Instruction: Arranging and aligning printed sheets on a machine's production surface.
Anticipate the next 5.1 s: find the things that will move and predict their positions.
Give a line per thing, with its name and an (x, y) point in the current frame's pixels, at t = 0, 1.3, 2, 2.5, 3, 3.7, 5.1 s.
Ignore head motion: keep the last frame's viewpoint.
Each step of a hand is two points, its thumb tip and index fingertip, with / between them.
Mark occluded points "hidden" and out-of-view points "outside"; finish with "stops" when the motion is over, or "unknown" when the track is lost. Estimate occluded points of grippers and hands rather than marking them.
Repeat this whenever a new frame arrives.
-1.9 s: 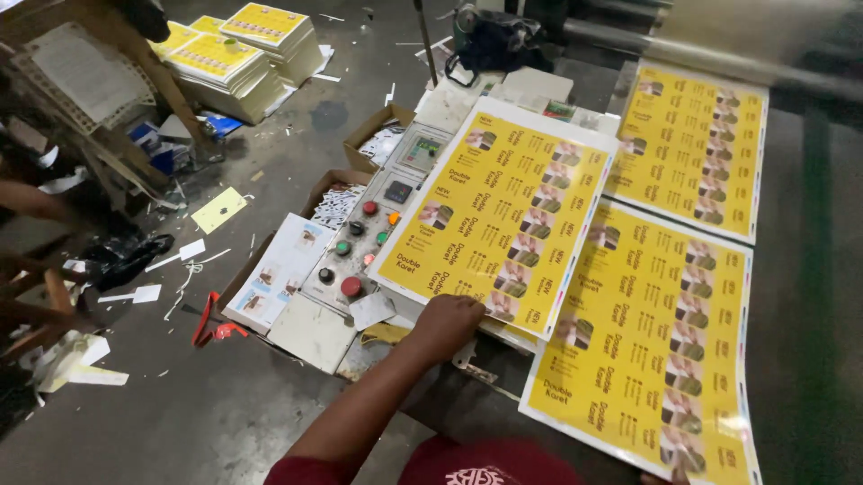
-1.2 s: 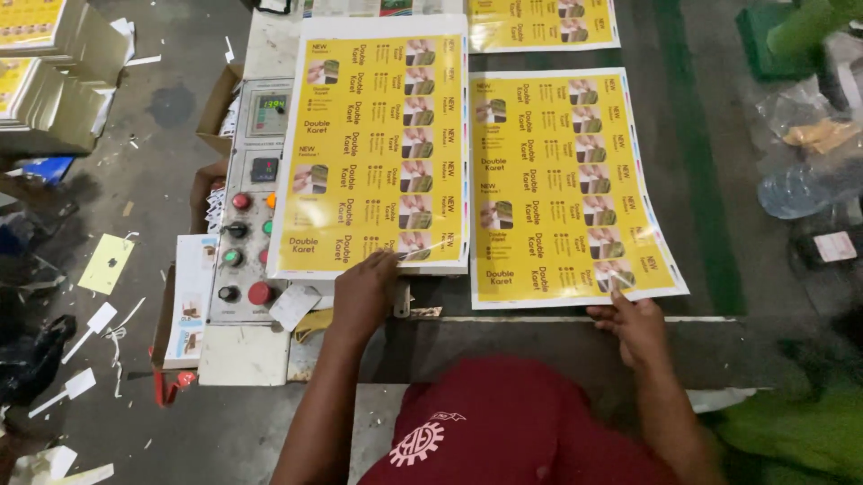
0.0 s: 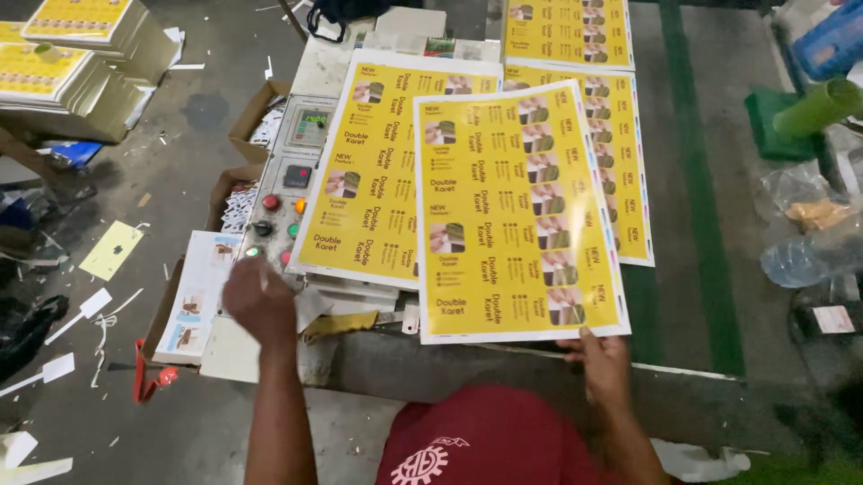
yellow printed sheet: (516, 209) (631, 236) (632, 229) (613, 210) (601, 142) stops
yellow printed sheet: (378, 168) (378, 168) (378, 168) (378, 168) (416, 171) (512, 224) (591, 236)
yellow printed sheet: hidden hidden hidden hidden hidden (379, 170) (412, 166)
left hand: (276, 270)/(265, 260) (245, 280)/(234, 284) (245, 279)/(231, 280) (357, 265)/(342, 243) (407, 295)/(408, 279) (467, 309)/(471, 293) (399, 277)/(401, 261)
right hand: (586, 332)/(584, 322) (643, 391)/(642, 382) (645, 387)/(646, 382) (630, 343)/(631, 339) (612, 353)/(611, 340) (578, 347)/(577, 335) (627, 373)/(624, 368)

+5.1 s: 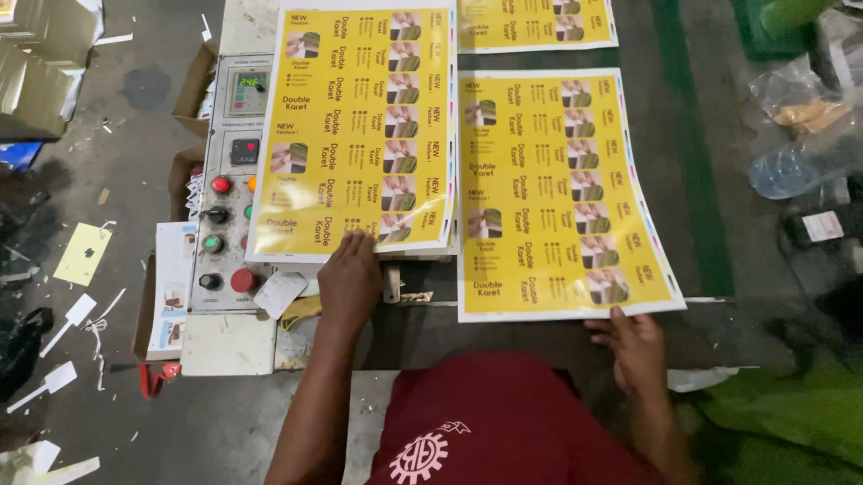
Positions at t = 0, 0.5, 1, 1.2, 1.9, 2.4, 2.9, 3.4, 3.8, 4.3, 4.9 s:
yellow printed sheet: (560, 191) (547, 41) (547, 41) (547, 41) (547, 41) (547, 41) (547, 41) (547, 41) (547, 41) (547, 41) hidden
yellow printed sheet: (361, 132) (366, 152) (470, 194) (534, 188) (576, 221) (575, 211) (560, 160) (536, 41) stops
yellow printed sheet: hidden hidden (321, 144) (321, 144) (367, 140) (371, 152) (370, 159) (450, 205) (528, 203) (573, 232) (574, 214)
yellow printed sheet: hidden hidden hidden hidden hidden hidden hidden (316, 149) (316, 149) (336, 165) (370, 151)
left hand: (371, 255)/(370, 237) (388, 267)/(391, 250) (427, 269)/(426, 241) (402, 269)/(369, 221) (373, 245)/(371, 232) (371, 251)/(371, 245) (382, 257)/(383, 249) (487, 324)/(483, 294) (400, 279)/(363, 234) (342, 253)/(343, 240) (365, 263)/(365, 247)
right hand: (618, 311)/(615, 306) (580, 293)/(581, 279) (572, 291)/(566, 278) (616, 304)/(614, 291) (640, 342)/(638, 331) (625, 333)/(625, 328) (608, 278)/(610, 271) (523, 304)/(516, 295) (612, 312)/(611, 302) (645, 337)/(643, 331) (634, 334)/(633, 324)

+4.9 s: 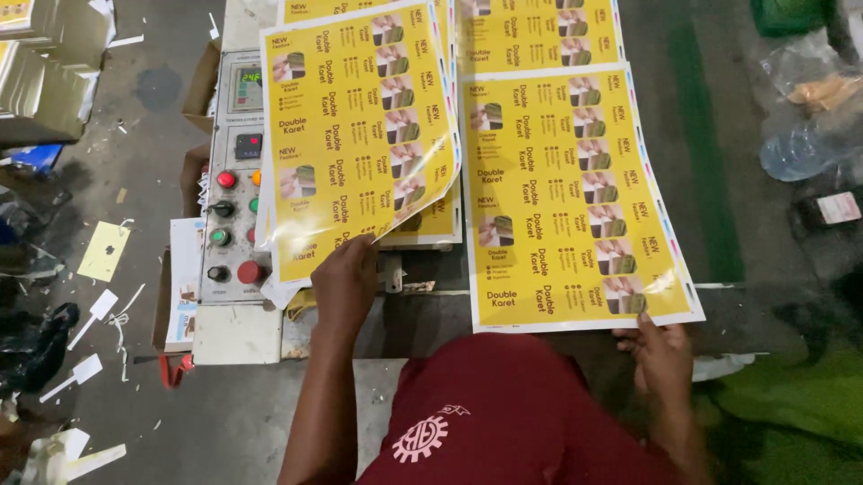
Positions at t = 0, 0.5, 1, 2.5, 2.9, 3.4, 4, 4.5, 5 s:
yellow printed sheet: (573, 195) (555, 161) (534, 31) (534, 31) (534, 31) (534, 31) hidden hidden hidden
yellow printed sheet: (361, 137) (361, 146) (427, 165) (575, 195) (565, 183) (554, 135) (527, 62) stops
yellow printed sheet: hidden hidden (368, 130) (368, 130) (368, 130) (366, 130) (438, 160) (564, 170) (570, 194)
yellow printed sheet: hidden hidden hidden hidden hidden hidden (299, 151) (299, 151) (363, 133)
left hand: (369, 253)/(369, 237) (378, 241)/(380, 231) (480, 279)/(480, 268) (220, 278)/(210, 280) (339, 245)/(317, 226) (394, 257)/(395, 233) (515, 286)/(511, 268) (413, 267)/(394, 228) (365, 239)/(366, 233)
right hand: (645, 319)/(644, 309) (620, 272)/(622, 267) (531, 295)/(530, 272) (653, 327)/(651, 318) (638, 314)/(637, 310) (611, 244)/(611, 239) (549, 268)/(544, 252) (656, 300)/(657, 287) (647, 319)/(647, 313)

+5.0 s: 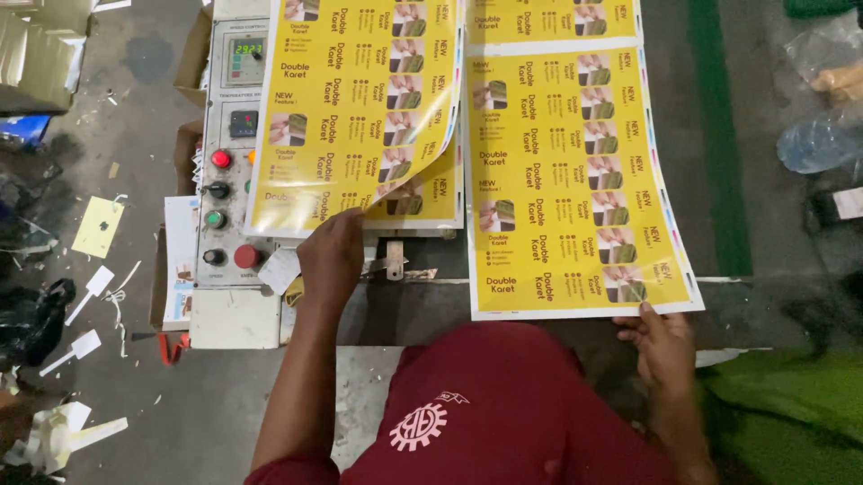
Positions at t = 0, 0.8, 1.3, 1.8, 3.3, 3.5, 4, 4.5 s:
yellow printed sheet: (573, 178) (571, 78) (571, 78) (571, 78) hidden hidden hidden hidden
yellow printed sheet: (357, 108) (384, 132) (457, 156) (577, 166) (588, 65) stops
yellow printed sheet: hidden (273, 136) (273, 136) (273, 136) (451, 160) (476, 153) (582, 171) (584, 181)
yellow printed sheet: hidden hidden hidden hidden (305, 110) (305, 110) (305, 110) (366, 110)
left hand: (360, 219)/(361, 213) (435, 252)/(437, 245) (465, 253)/(462, 235) (407, 247)/(380, 203) (510, 286)/(508, 268) (484, 270)/(479, 242) (406, 245)/(382, 201) (376, 219)/(376, 205)
right hand: (647, 306)/(648, 299) (564, 272)/(562, 256) (572, 266)/(568, 258) (663, 292)/(664, 286) (530, 277)/(526, 264) (566, 273)/(560, 261) (651, 299)/(650, 291) (645, 313)/(644, 306)

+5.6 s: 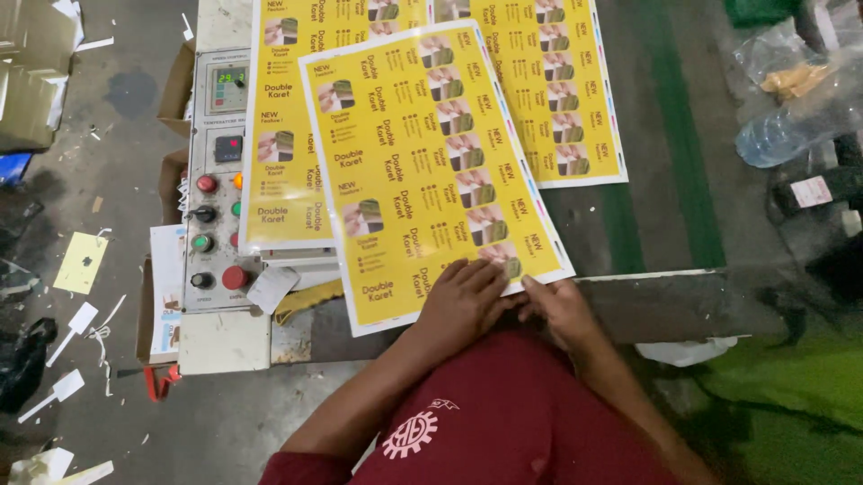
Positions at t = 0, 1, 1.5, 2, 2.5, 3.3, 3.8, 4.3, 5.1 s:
yellow printed sheet: (429, 172) (568, 186) (550, 154) (563, 91) (563, 91) (563, 91) hidden hidden hidden
yellow printed sheet: (286, 135) (352, 128) (351, 135) (394, 161) (480, 168) (559, 184) (542, 151) (523, 42) (523, 42)
yellow printed sheet: hidden hidden hidden (304, 133) (304, 133) (368, 122) (361, 138) (391, 166) (553, 184)
left hand: (510, 294)/(504, 276) (365, 239)/(363, 222) (367, 229)/(369, 219) (460, 275)/(460, 264) (437, 249)/(433, 229) (368, 233)/(368, 219) (384, 237)/(383, 227) (484, 287)/(482, 276) (396, 262)/(381, 227)
right hand: (529, 282)/(524, 271) (648, 313)/(645, 304) (617, 270)/(615, 266) (545, 290)/(542, 268) (586, 279)/(583, 274) (638, 310)/(638, 307) (613, 261)/(612, 255) (528, 296)/(528, 273) (646, 302)/(644, 299)

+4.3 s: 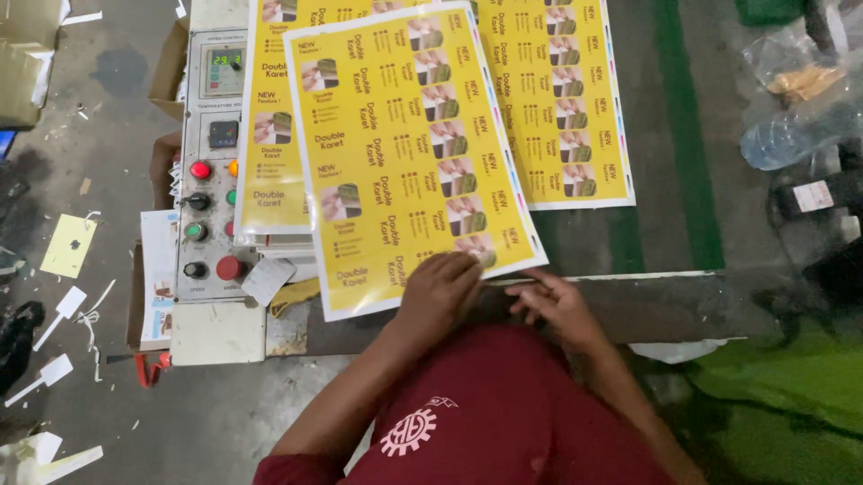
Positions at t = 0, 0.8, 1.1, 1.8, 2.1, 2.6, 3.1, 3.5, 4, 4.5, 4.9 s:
yellow printed sheet: (405, 159) (559, 178) (576, 179) (551, 139) (569, 93) (569, 93) (569, 93) (569, 93) hidden hidden hidden
yellow printed sheet: (270, 135) (270, 135) (351, 116) (362, 132) (389, 147) (455, 164) (563, 175) (566, 179) (545, 148) (552, 92) (552, 92)
yellow printed sheet: hidden hidden hidden hidden (289, 129) (289, 129) (289, 129) (374, 115) (352, 137) (382, 163) (450, 174)
left hand: (484, 281)/(483, 270) (395, 254)/(381, 218) (377, 230)/(374, 217) (386, 235)/(386, 225) (437, 265)/(437, 255) (479, 279)/(476, 256) (394, 253)/(376, 215) (373, 224)/(372, 212) (383, 225)/(384, 220) (465, 274)/(465, 267) (464, 271)/(463, 252)
right hand: (527, 291)/(528, 267) (645, 299)/(643, 296) (649, 306)/(648, 303) (618, 251)/(620, 242) (570, 277)/(569, 259) (560, 275)/(556, 268) (653, 299)/(653, 293) (645, 309)/(646, 305) (617, 261)/(619, 260) (529, 292)/(527, 268) (562, 276)/(560, 265)

